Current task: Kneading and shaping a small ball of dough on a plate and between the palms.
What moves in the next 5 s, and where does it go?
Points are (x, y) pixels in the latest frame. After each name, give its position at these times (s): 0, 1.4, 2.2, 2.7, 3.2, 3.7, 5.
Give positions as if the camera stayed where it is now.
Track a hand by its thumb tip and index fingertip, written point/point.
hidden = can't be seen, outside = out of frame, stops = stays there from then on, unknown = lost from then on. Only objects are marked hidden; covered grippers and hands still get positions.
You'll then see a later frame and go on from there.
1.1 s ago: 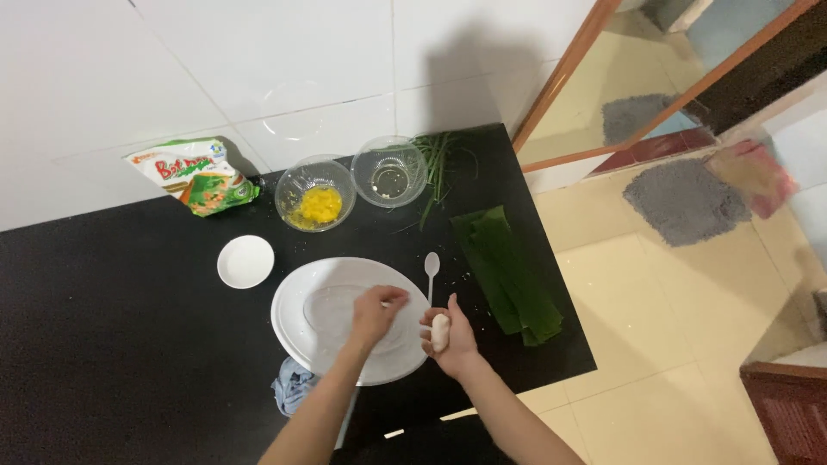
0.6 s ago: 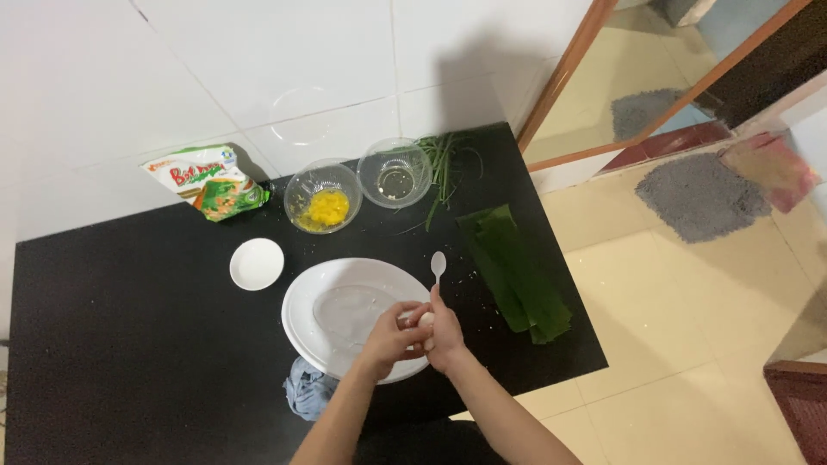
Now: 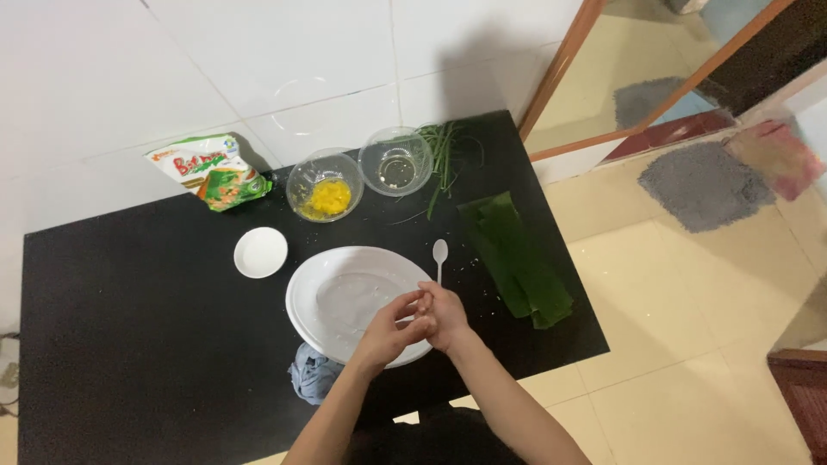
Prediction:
small white dough ball: hidden (412, 293) (432, 305) (430, 304) (430, 287) (442, 296) (435, 289)
crumpled blue cloth: (313, 373) (327, 372) (330, 371) stops
left hand: (428, 317)/(421, 290) (302, 383)/(313, 377) (307, 385)/(317, 364) stops
right hand: (421, 281)/(427, 306) (429, 260)/(405, 275) (427, 269)/(434, 291) (428, 281)/(424, 291) (439, 264)/(416, 264) (445, 266)/(439, 276) (458, 266)/(427, 273)

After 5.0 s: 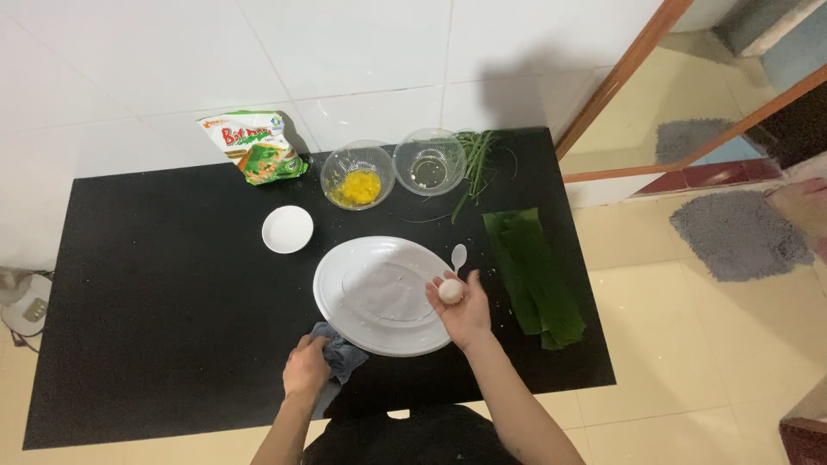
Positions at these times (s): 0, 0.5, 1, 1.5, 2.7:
small white dough ball: (451, 291) (447, 294) (444, 294) (368, 324) hidden
crumpled blue cloth: (340, 353) (341, 353) (309, 353) stops
left hand: (315, 363)/(328, 342) (315, 361)/(328, 341) (367, 323)/(356, 307) (358, 281)/(370, 312) (386, 333)/(392, 315)
right hand: (477, 271)/(445, 274) (444, 284)/(445, 282) (446, 276)/(440, 282) (484, 275)/(449, 265) (429, 306)/(429, 309)

